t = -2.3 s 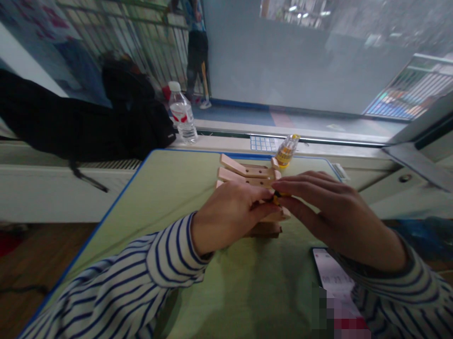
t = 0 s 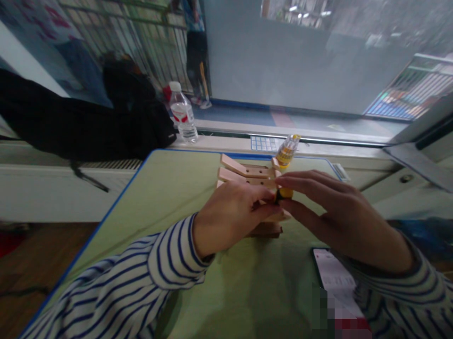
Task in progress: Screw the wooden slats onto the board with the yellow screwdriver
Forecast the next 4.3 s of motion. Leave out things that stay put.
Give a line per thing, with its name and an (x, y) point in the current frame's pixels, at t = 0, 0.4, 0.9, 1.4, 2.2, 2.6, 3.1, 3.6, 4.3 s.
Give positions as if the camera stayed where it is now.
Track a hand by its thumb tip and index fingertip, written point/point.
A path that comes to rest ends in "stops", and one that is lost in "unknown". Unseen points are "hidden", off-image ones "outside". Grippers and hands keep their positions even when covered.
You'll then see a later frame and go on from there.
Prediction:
left hand: (279, 207)/(277, 208) (278, 207)/(282, 206) (278, 207)/(286, 206) (281, 209)/(281, 207) (282, 210)/(284, 208) (282, 210)/(279, 206) (278, 207)/(284, 204) (281, 209)/(284, 207) (278, 208)/(281, 207)
right hand: (288, 208)/(274, 187) (290, 206)/(276, 193) (288, 204)/(279, 195) (290, 208)/(274, 187) (285, 206)/(278, 197) (292, 208)/(274, 190) (288, 205)/(277, 194) stops

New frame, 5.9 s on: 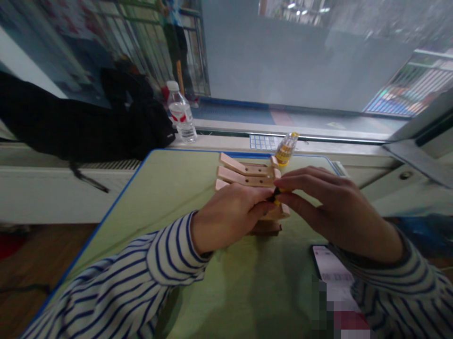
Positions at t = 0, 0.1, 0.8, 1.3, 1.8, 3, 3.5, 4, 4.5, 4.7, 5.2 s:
right hand: (284, 200)/(274, 191) (284, 200)/(274, 190) (284, 202)/(268, 183) (283, 202)/(270, 191) (282, 201)/(269, 190) (280, 200)/(270, 190) (284, 203)/(269, 189) (282, 204)/(274, 194) (281, 202)/(272, 191) (282, 203)/(270, 185) (285, 200)/(271, 186)

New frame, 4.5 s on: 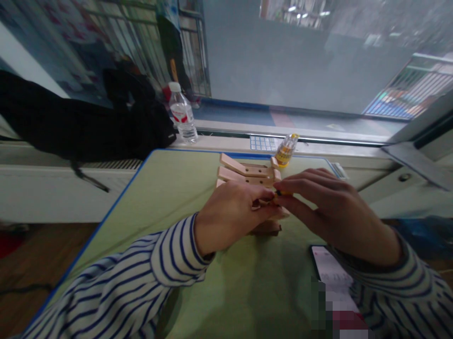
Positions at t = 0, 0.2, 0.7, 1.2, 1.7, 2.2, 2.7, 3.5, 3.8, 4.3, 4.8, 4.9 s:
right hand: (282, 203)/(274, 192) (283, 204)/(272, 186) (286, 201)/(273, 187) (286, 200)/(275, 188) (286, 203)/(270, 185) (285, 201)/(273, 190) (283, 202)/(272, 189) (282, 202)/(270, 190) (282, 203)/(271, 189) (279, 204)/(266, 180) (283, 202)/(269, 187) (284, 202)/(270, 187)

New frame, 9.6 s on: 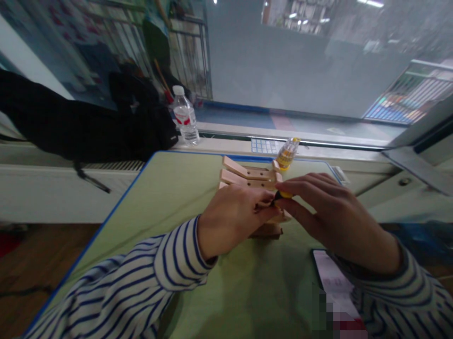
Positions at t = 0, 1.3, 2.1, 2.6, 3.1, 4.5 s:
right hand: (282, 206)/(274, 194) (282, 203)/(275, 192) (284, 207)/(271, 190) (280, 209)/(275, 195) (282, 209)/(271, 188) (285, 208)/(273, 183)

